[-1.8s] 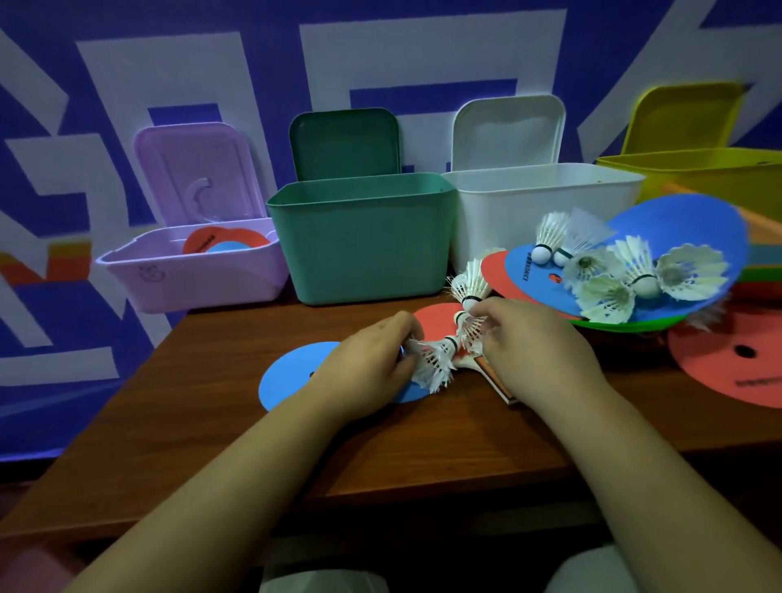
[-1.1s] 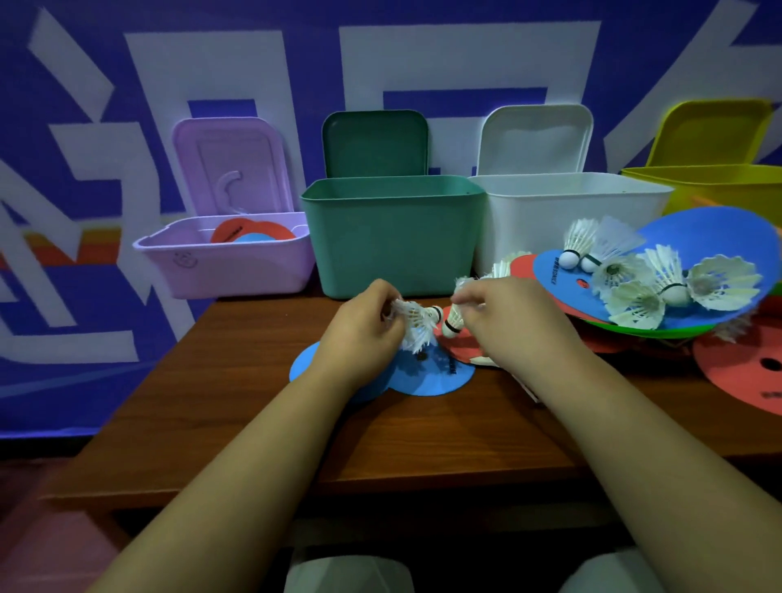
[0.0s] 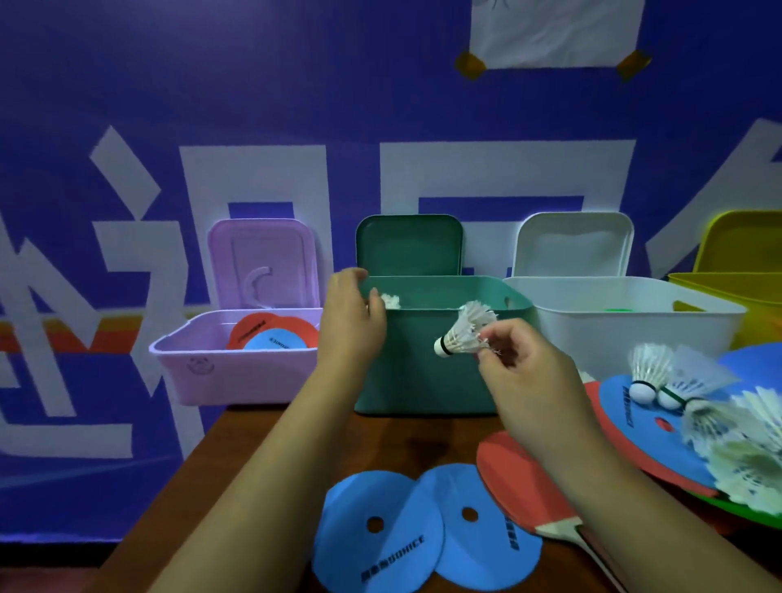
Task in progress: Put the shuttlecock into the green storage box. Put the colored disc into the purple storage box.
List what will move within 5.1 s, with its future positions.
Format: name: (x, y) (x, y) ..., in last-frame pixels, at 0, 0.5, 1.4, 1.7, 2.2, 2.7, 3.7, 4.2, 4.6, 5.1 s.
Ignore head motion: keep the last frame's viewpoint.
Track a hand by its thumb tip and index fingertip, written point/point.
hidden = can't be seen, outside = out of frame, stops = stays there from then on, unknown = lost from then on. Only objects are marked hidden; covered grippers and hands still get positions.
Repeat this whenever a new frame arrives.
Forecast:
white feather shuttlecock: (466, 331) (451, 242) hidden hidden hidden hidden hidden hidden hidden hidden
blue flat disc: (376, 532) (376, 532) (376, 532) (376, 532) (380, 542) (364, 498) (282, 365) (291, 340) (291, 340) hidden
blue flat disc: (479, 526) (479, 526) (479, 526) (479, 526) (473, 524) (450, 489) (377, 431) (384, 425) (354, 395) (273, 333)
left hand: (371, 292)/(363, 279) (393, 325)/(388, 316) (364, 349)/(375, 337) (397, 469)/(388, 457) (393, 512)/(380, 470) (366, 438)/(369, 434) (239, 348)/(249, 350) (283, 360)/(294, 363) (327, 376)/(338, 370) (236, 331)/(249, 330)
right hand: (483, 350)/(476, 344) (463, 252)/(458, 249) (457, 417)/(425, 421) (449, 499)/(424, 465) (433, 473)/(430, 475) (426, 419)/(422, 429) (406, 407)/(401, 410) (414, 394)/(408, 397) (419, 399)/(408, 379) (409, 408)/(401, 387)

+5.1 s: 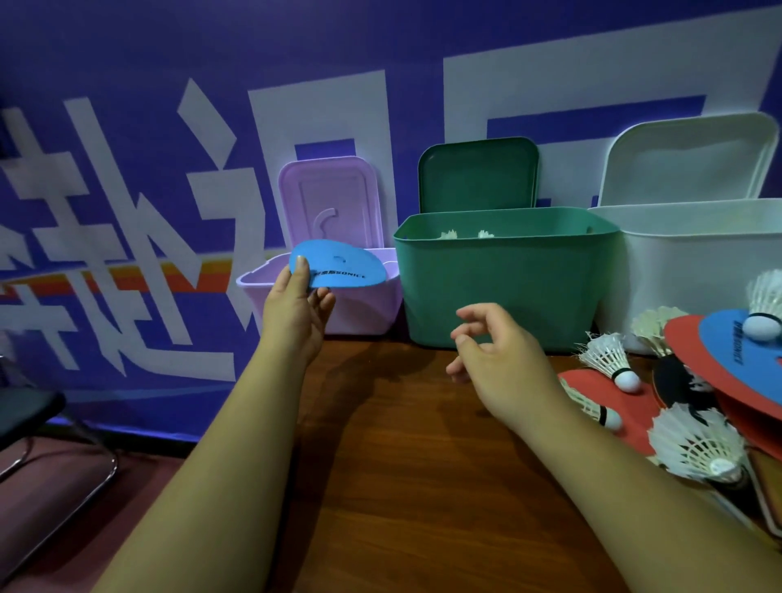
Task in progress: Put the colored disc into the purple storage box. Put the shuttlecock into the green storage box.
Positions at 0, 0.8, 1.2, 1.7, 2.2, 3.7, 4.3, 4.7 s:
blue flat disc: (337, 264) (355, 267) stops
white feather shuttlecock: (591, 408) (591, 408) (653, 463) (625, 473) (531, 388) hidden hidden hidden
white feather shuttlecock: (696, 446) (696, 446) (696, 446) (705, 444) (574, 356) (491, 293) hidden hidden
frayed white shuttlecock: (608, 361) (608, 361) (608, 361) (608, 361) (608, 361) (608, 361) (608, 361) (590, 352)
left hand: (303, 259)/(315, 260) (483, 352)/(483, 359) (589, 392)/(569, 380) (557, 384)/(539, 377) (498, 315)/(486, 323) (434, 273)/(432, 263) (508, 348)/(513, 343) (549, 381)/(545, 358)
right hand: (467, 332)/(459, 312) (544, 291)/(523, 287) (720, 381)/(686, 369) (713, 469)/(710, 458) (575, 363)/(573, 362) (504, 303)/(502, 298) (599, 236)/(580, 209) (602, 357)/(588, 338)

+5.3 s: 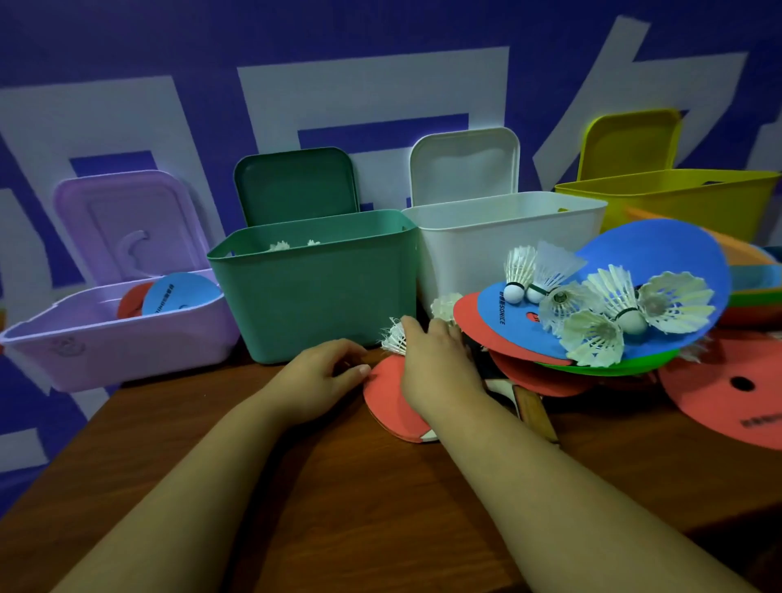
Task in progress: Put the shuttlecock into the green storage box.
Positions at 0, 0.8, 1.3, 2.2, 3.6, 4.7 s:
frayed white shuttlecock: (396, 339) (389, 281) (388, 281) (399, 276) (370, 187) hidden
yellowish feather shuttlecock: (446, 308) hidden hidden (392, 322) hidden hidden
left hand: (367, 367)/(367, 353) (409, 359)/(419, 342) (422, 362)/(431, 340) (379, 335)/(382, 328) (283, 308)/(278, 247) (453, 327)/(462, 305)
right hand: (427, 363)/(408, 311) (401, 307)/(415, 254) (402, 309)/(410, 258) (410, 308)/(419, 265) (380, 216)/(378, 212) (593, 257)/(561, 259)

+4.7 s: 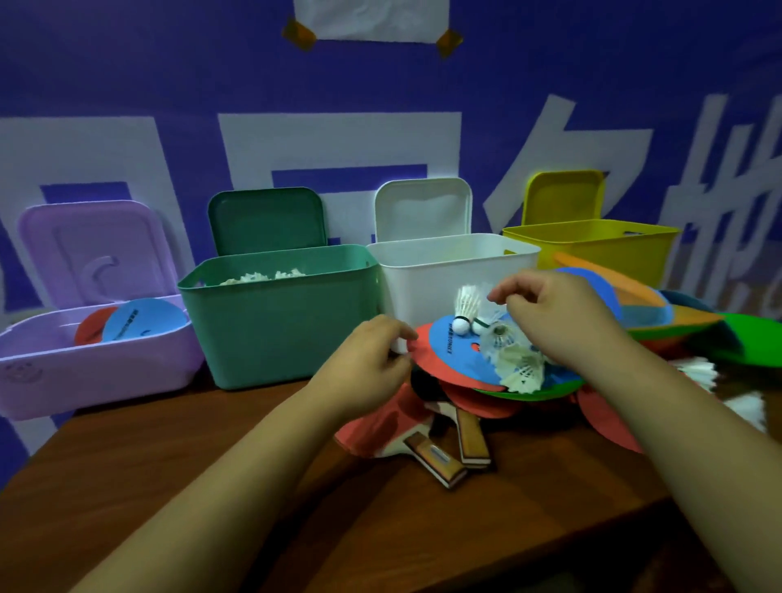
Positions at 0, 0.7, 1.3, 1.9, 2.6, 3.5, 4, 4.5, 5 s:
white feather shuttlecock: (467, 308) (470, 300) (420, 270) (390, 258) (307, 225) hidden hidden hidden hidden
white plastic shuttlecock: (492, 312) (492, 303) (445, 279) (404, 260) (302, 387) (302, 387) (302, 387) (317, 382) (347, 351)
white feather shuttlecock: hidden (539, 318) (472, 312) (415, 308) (363, 288) (317, 249) hidden hidden hidden
white feather shuttlecock: (520, 369) (520, 369) (520, 369) (520, 369) (520, 369) (520, 369) (520, 369) (520, 369) (482, 360)
left hand: (404, 355)/(413, 336) (470, 322)/(462, 289) (407, 286)/(422, 243) (389, 276)/(403, 227) (315, 240)/(298, 218) (243, 249)/(263, 237) (331, 292)/(340, 303) (321, 379)/(304, 379) (353, 348)/(349, 336)
right hand: (517, 299)/(492, 299) (519, 350)/(509, 330) (502, 287)/(485, 285) (440, 282)/(405, 267) (387, 268)/(374, 261) (365, 250)/(344, 242) (467, 267)/(443, 266) (499, 329)/(488, 313) (490, 343)/(477, 337)

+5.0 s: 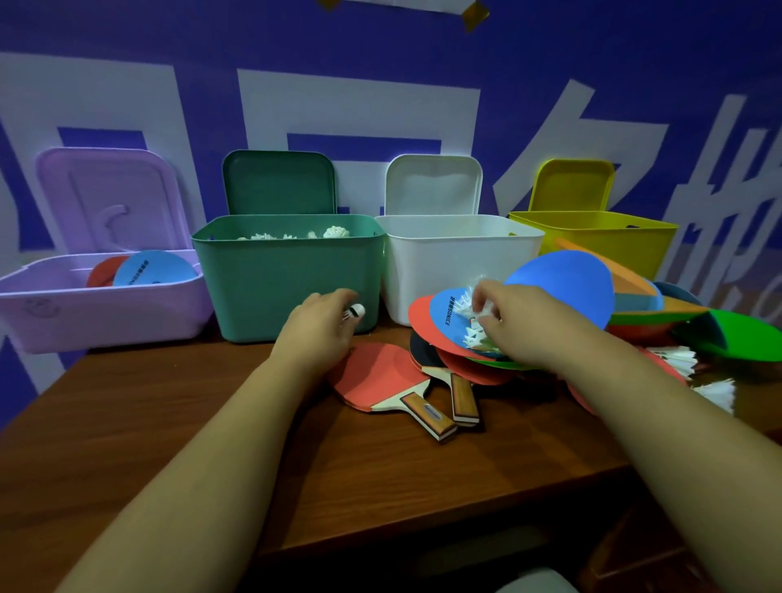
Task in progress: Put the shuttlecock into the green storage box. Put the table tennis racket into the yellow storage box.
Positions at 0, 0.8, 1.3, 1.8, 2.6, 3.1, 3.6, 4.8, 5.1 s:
white plastic shuttlecock: (352, 313) (311, 175) hidden hidden hidden hidden hidden hidden hidden
white feather shuttlecock: (480, 330) (391, 261) (362, 218) hidden hidden hidden hidden hidden hidden
red table tennis racket: (382, 379) (382, 379) (382, 379) (382, 379) (385, 379) (376, 385) (364, 391) (312, 305) (305, 275)
black and red table tennis racket: (431, 357) (431, 357) (431, 357) (431, 357) (432, 357) (438, 353) (368, 312) (418, 255) (421, 219)
left hand: (358, 311)/(354, 300) (308, 234)/(310, 193) (268, 299)/(269, 245) (267, 299)/(263, 251) (382, 360)/(352, 336) (366, 352)/(334, 325) (363, 380)/(348, 340) (274, 266)/(285, 269) (256, 245)/(275, 251)
right hand: (489, 314)/(478, 308) (397, 260)/(402, 265) (370, 214)/(372, 220) (379, 240)/(369, 230) (455, 388)/(475, 381) (466, 371)/(472, 382) (456, 339)/(426, 352) (466, 304)/(466, 290) (469, 282)/(472, 266)

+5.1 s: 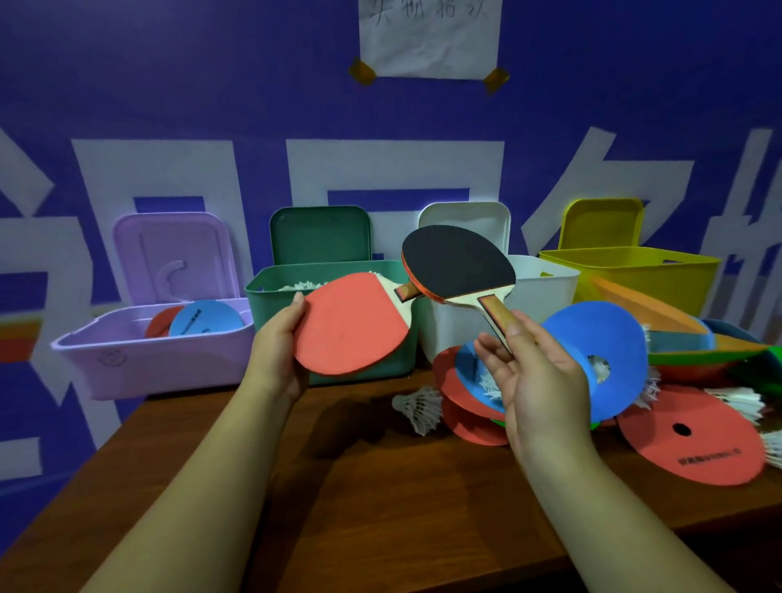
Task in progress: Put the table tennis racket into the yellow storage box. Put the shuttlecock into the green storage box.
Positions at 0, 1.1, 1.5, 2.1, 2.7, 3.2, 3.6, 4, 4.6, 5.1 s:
white feather shuttlecock: (491, 384) (491, 384) (491, 384) (491, 384) (491, 384) (491, 384) (491, 384) (491, 384) (434, 321) (330, 256)
white feather shuttlecock: (569, 382) (569, 382) (569, 382) (569, 382) (569, 382) (569, 382) (569, 382) (559, 400) (492, 336) (401, 271)
red table tennis racket: (353, 323) (615, 230) (607, 245) (591, 251) hidden hidden hidden hidden hidden hidden
black and red table tennis racket: (458, 265) (643, 231) (645, 245) hidden hidden hidden hidden hidden hidden hidden
left hand: (307, 297)/(323, 301) (573, 221)/(573, 226) (568, 243)/(573, 241) (554, 251)/(554, 252) (583, 252)/(589, 256) (584, 260)/(600, 258) (540, 329)/(545, 322) (531, 377)/(492, 356) (470, 328)/(446, 304) (354, 263)/(329, 235)
right hand: (516, 328)/(516, 312) (708, 221)/(706, 213) (676, 221)/(678, 223) (616, 247)/(625, 260) (667, 253)/(656, 251) (656, 262)/(632, 265) (627, 292)/(616, 285) (566, 365)/(554, 357) (512, 317)/(498, 321) (425, 265)/(402, 255)

